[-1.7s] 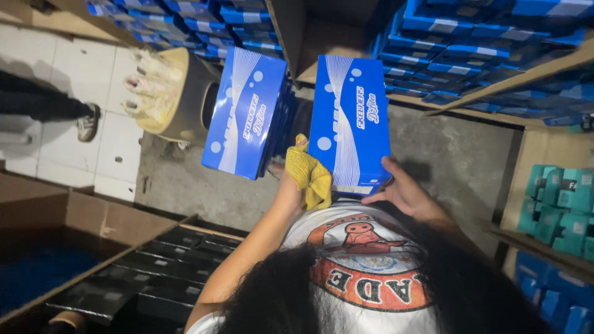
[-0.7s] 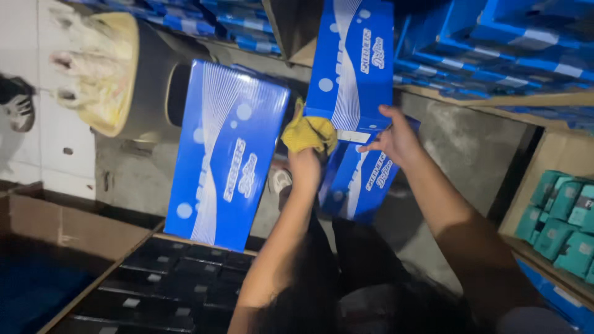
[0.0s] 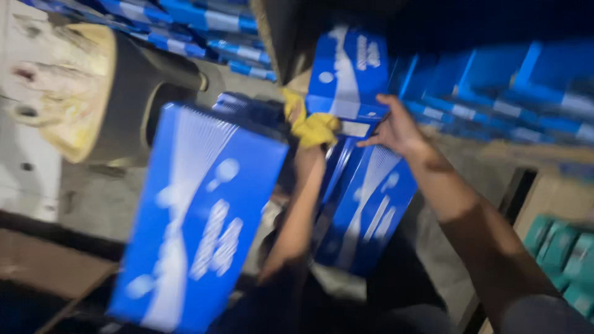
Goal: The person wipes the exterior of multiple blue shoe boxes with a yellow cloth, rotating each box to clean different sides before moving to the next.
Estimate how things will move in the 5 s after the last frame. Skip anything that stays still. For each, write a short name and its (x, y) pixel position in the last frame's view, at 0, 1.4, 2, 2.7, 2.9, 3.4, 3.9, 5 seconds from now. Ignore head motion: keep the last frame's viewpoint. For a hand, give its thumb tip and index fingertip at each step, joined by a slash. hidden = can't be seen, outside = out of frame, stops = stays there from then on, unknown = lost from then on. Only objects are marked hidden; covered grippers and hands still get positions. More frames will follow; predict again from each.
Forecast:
blue Skechers shoe box: (349, 79) (315, 70) (315, 70) (315, 70) (315, 70) (315, 70) (315, 70) hidden
blue Skechers shoe box: (200, 218) (200, 218) (200, 218) (200, 218) (211, 209) (223, 190) (225, 178) (340, 284)
yellow cloth: (311, 123) (307, 264) (333, 321) outside outside (143, 314) (160, 265) hidden
left hand: (317, 136)/(320, 132) (292, 310)/(310, 331) (336, 321)/(334, 300) outside outside (132, 302)/(119, 266) (134, 288)/(143, 254) outside
right hand: (377, 102)/(360, 110) (366, 100)/(365, 102) outside/(336, 330) outside outside outside/(197, 292) (197, 305)/(228, 245) unknown

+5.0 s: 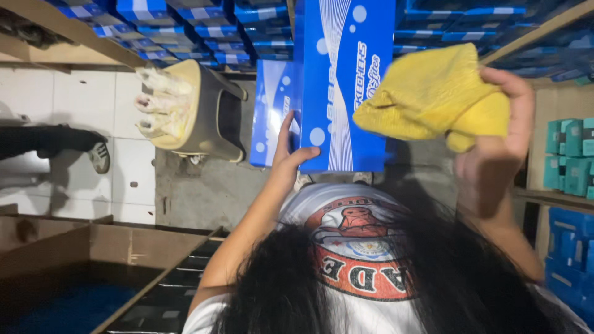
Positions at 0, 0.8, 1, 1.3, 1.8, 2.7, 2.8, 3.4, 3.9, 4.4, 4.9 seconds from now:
blue Skechers shoe box: (345, 82) (394, 95) (393, 93) (394, 107) (369, 86) (377, 77) (387, 83) (357, 64) (365, 71) (380, 84) (408, 96)
yellow cloth: (436, 97) (398, 84) (367, 99) (415, 26) (384, 103) (427, 105) (451, 69) (410, 134) (410, 134) (399, 134) (414, 140)
left hand: (317, 157)/(294, 118) (373, 189)/(337, 132) (371, 191)/(335, 134) (364, 202)/(339, 144) (344, 189)/(314, 134) (364, 175)/(326, 115) (369, 182)/(333, 119) (353, 153)/(312, 104) (359, 142)/(324, 105) (360, 149)/(335, 119) (373, 165)/(352, 122)
right hand: (467, 117)/(480, 85) (377, 129)/(399, 75) (365, 143)/(349, 107) (412, 56)/(401, 9) (384, 141)/(365, 118) (405, 146)/(410, 112) (427, 114)/(439, 68) (408, 168)/(414, 111) (403, 180)/(395, 138) (395, 176)/(384, 121) (427, 181)/(455, 113)

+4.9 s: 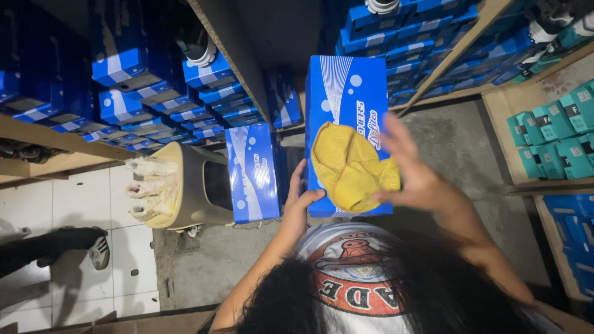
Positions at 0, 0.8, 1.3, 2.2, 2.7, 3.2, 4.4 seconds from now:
blue Skechers shoe box: (348, 132) (397, 133) (399, 131) (402, 136) (387, 144) (374, 141) (360, 142)
yellow cloth: (351, 167) (351, 167) (387, 162) (331, 161) (316, 164) (307, 169) (290, 161)
left hand: (324, 196)/(303, 165) (349, 183)/(337, 144) (396, 213)/(399, 166) (336, 186)/(326, 157) (328, 188)/(310, 159) (321, 185)/(307, 163) (334, 189)/(312, 180)
right hand: (372, 199)/(374, 138) (416, 151)/(406, 145) (415, 149)/(421, 135) (427, 149)/(412, 140) (420, 149)/(401, 146) (409, 140)/(392, 142) (395, 143)/(377, 139)

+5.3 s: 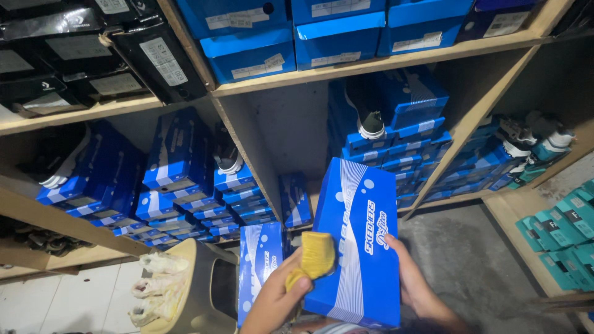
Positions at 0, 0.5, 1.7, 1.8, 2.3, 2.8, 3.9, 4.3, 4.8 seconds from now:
blue Skechers shoe box: (357, 241) (364, 233) (340, 237) (337, 238) (340, 241) (329, 235) (282, 205) (272, 204) (303, 216)
yellow cloth: (314, 258) (320, 239) (348, 252) (343, 251) (338, 177) (304, 185) (307, 210) (336, 223) (352, 151)
left hand: (310, 279)/(322, 261) (343, 272)/(341, 245) (320, 280)/(306, 251) (318, 280)/(303, 253) (322, 289)/(299, 255) (316, 294)/(290, 256) (284, 277)/(244, 240) (253, 265)/(257, 247) (259, 272)/(278, 256)
right hand: (389, 241)/(372, 244) (388, 243)/(391, 222) (394, 231)/(396, 200) (374, 263)/(369, 220) (341, 207)/(330, 191) (320, 220)/(306, 194) (314, 262)/(307, 227) (348, 239)/(333, 224) (345, 185)/(353, 165)

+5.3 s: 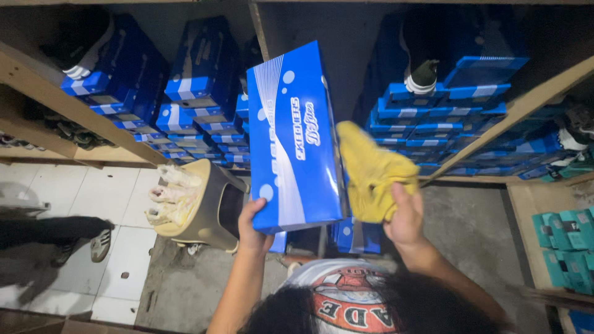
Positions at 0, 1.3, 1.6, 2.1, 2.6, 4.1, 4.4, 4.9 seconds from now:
blue Skechers shoe box: (295, 139) (331, 165) (336, 170) (296, 143) (291, 141) (274, 155) (296, 161) (312, 181)
yellow cloth: (373, 174) (372, 83) (389, 68) (354, 140) (339, 216) (330, 186) (354, 108) (394, 121)
left hand: (263, 203)/(269, 183) (300, 242)/(282, 190) (306, 247)/(288, 193) (271, 221)/(274, 194) (250, 209)/(274, 191) (238, 227)/(257, 202) (253, 234)/(271, 210) (244, 244)/(257, 189)
right hand: (393, 185)/(386, 173) (377, 91)/(374, 72) (387, 75)/(395, 65) (355, 158)/(363, 138) (347, 245)/(336, 217) (338, 197)/(332, 171) (360, 112)/(353, 99) (413, 106)/(360, 103)

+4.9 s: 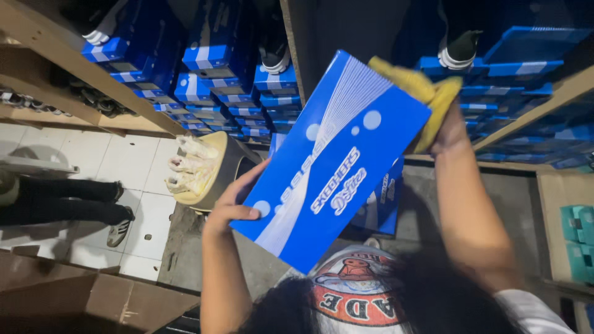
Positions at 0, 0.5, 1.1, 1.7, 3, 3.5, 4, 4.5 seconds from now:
blue Skechers shoe box: (331, 160) (326, 188) (338, 145) (302, 143) (304, 162) (290, 148) (324, 170) (286, 150)
yellow cloth: (427, 97) (427, 161) (416, 197) (389, 195) (376, 192) (361, 179) (378, 112) (353, 172)
left hand: (259, 220)/(274, 165) (262, 226)/(280, 177) (331, 211)/(331, 205) (302, 169)/(309, 167) (284, 197)/(287, 181) (260, 186)/(272, 163) (296, 202)/(303, 172) (245, 184)/(262, 169)
right hand: (452, 81)/(391, 76) (420, 170)/(396, 133) (438, 167)/(416, 159) (382, 209)/(394, 175) (374, 216)/(359, 171) (350, 205)/(351, 165) (367, 154)/(366, 95) (346, 187)/(344, 181)

